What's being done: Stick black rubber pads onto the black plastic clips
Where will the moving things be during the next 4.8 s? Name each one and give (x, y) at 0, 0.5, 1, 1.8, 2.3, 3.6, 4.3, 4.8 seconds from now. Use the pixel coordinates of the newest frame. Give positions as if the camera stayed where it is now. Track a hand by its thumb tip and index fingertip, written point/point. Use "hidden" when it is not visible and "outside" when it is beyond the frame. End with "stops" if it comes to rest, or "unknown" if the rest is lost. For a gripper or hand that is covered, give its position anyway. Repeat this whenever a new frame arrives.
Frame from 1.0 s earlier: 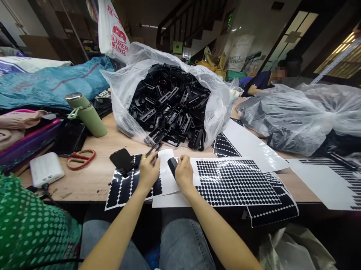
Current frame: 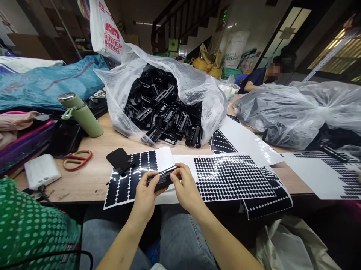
black plastic clip: (162, 175) (162, 177) (149, 171) (154, 179) (160, 183) (166, 184) (143, 193) outside
black plastic clip: (163, 181) (162, 183) (148, 167) (153, 173) (159, 175) (165, 176) (142, 185) outside
left hand: (160, 174)/(158, 174) (157, 175)/(155, 176) (142, 173)/(142, 172) (143, 175)/(145, 174) (151, 180)/(152, 176) (158, 182)/(158, 178) (127, 195)/(129, 190) outside
right hand: (173, 174)/(172, 179) (171, 176)/(170, 177) (158, 188)/(157, 186) (168, 174)/(171, 178) (176, 174)/(180, 179) (182, 176)/(183, 180) (174, 183)/(181, 178) (171, 195)/(175, 191)

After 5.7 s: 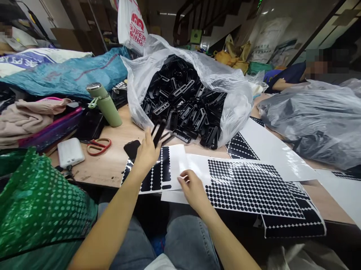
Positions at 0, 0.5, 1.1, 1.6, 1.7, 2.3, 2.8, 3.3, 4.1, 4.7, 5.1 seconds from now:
black plastic clip: (159, 133) (153, 165) (158, 192) (164, 196) (164, 196) (168, 196) (182, 192) (179, 194) (127, 184) (137, 166) (140, 167)
black plastic clip: (165, 140) (159, 166) (159, 166) (159, 166) (159, 166) (159, 166) (159, 166) (159, 166) (158, 167) (141, 167) (143, 172)
left hand: (161, 141)/(151, 128) (150, 169)/(154, 167) (162, 180)/(163, 188) (168, 184)/(169, 194) (168, 184)/(169, 195) (171, 184)/(171, 194) (175, 182)/(175, 192) (177, 183)/(178, 193) (127, 182)/(130, 175) (141, 171)/(134, 161) (145, 179)/(141, 168)
right hand: (181, 178)/(181, 178) (170, 190)/(169, 189) (166, 191)/(168, 198) (172, 193)/(173, 199) (173, 194)/(174, 199) (178, 190)/(179, 192) (207, 185)/(209, 190) (190, 188)/(190, 194) (160, 167)/(168, 161) (166, 180)/(169, 180) (170, 183)/(170, 181)

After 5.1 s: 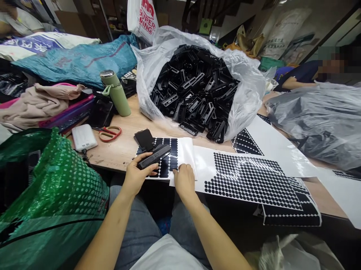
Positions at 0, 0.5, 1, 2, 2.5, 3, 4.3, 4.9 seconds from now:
black plastic clip: (152, 152) (163, 167) (167, 170) (184, 167) (186, 168) (100, 160) hidden hidden
black plastic clip: (155, 157) (164, 172) (167, 174) (185, 172) (185, 175) (108, 166) hidden hidden
black plastic clip: hidden hidden hidden (193, 128) (193, 128) hidden (200, 124) (194, 128)
left hand: (157, 163)/(152, 154) (171, 177)/(170, 163) (175, 181)/(176, 166) (185, 179)/(183, 166) (190, 182)/(187, 169) (111, 179)/(102, 162) (191, 125)/(195, 125) (187, 131)/(194, 122)
right hand: (177, 170)/(178, 169) (173, 170)/(174, 175) (177, 171)/(177, 176) (217, 175)/(219, 179) (196, 172)/(196, 176) (185, 175)/(193, 169) (212, 168)/(212, 170) (218, 153)/(217, 153)

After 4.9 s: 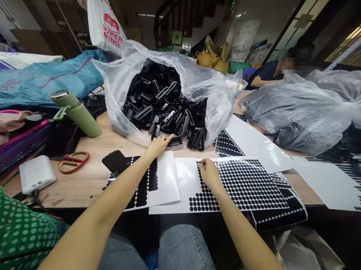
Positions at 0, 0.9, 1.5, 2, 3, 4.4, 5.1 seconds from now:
black plastic clip: (173, 140) (158, 191) (157, 192) (149, 189) (135, 184) (147, 204) (159, 200)
black plastic clip: (174, 143) (161, 184) (161, 184) (165, 180) (173, 174) (173, 174) (166, 186)
left hand: (167, 144)/(172, 134) (159, 181)/(166, 186) (158, 181)/(167, 187) (139, 191)/(145, 188) (133, 192)/(130, 180) (153, 208)/(150, 192) (146, 186)/(154, 189)
right hand: (200, 164)/(200, 164) (169, 183)/(170, 188) (167, 184)/(171, 183) (156, 177)/(164, 170) (156, 191)/(155, 193) (157, 197)/(156, 203) (171, 194)/(175, 179)

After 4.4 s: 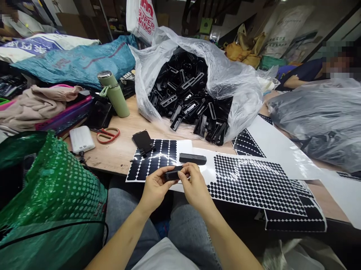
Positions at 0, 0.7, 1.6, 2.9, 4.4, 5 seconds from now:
black plastic clip: (174, 175) (180, 175) (184, 171) (156, 156) (164, 166) (166, 167)
black plastic clip: (193, 158) (185, 167) (183, 167) (158, 160) (165, 171) (167, 172)
left hand: (178, 180)/(174, 168) (170, 162)/(175, 168) (181, 169)/(176, 164) (154, 161)/(151, 156) (159, 173)/(158, 164) (160, 175)/(159, 166)
right hand: (181, 172)/(180, 177) (190, 174)/(194, 163) (217, 156)/(218, 159) (175, 166)/(177, 165) (182, 167)/(185, 172) (185, 168)/(186, 172)

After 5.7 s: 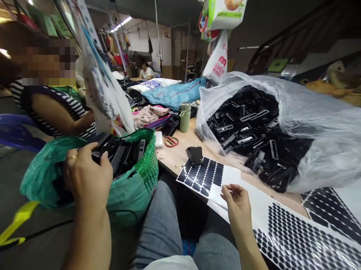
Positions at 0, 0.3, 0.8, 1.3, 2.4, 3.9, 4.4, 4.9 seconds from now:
black plastic clip: (235, 142) (235, 141) (234, 140) (216, 161) (218, 183) (236, 199) (232, 198) (147, 147)
right hand: (226, 187)/(232, 186) (234, 192)/(237, 193) (247, 199)/(246, 202) (223, 182)/(222, 180) (232, 188)/(232, 195) (245, 203)/(243, 207) (236, 199)/(241, 200) (241, 200)/(245, 200)

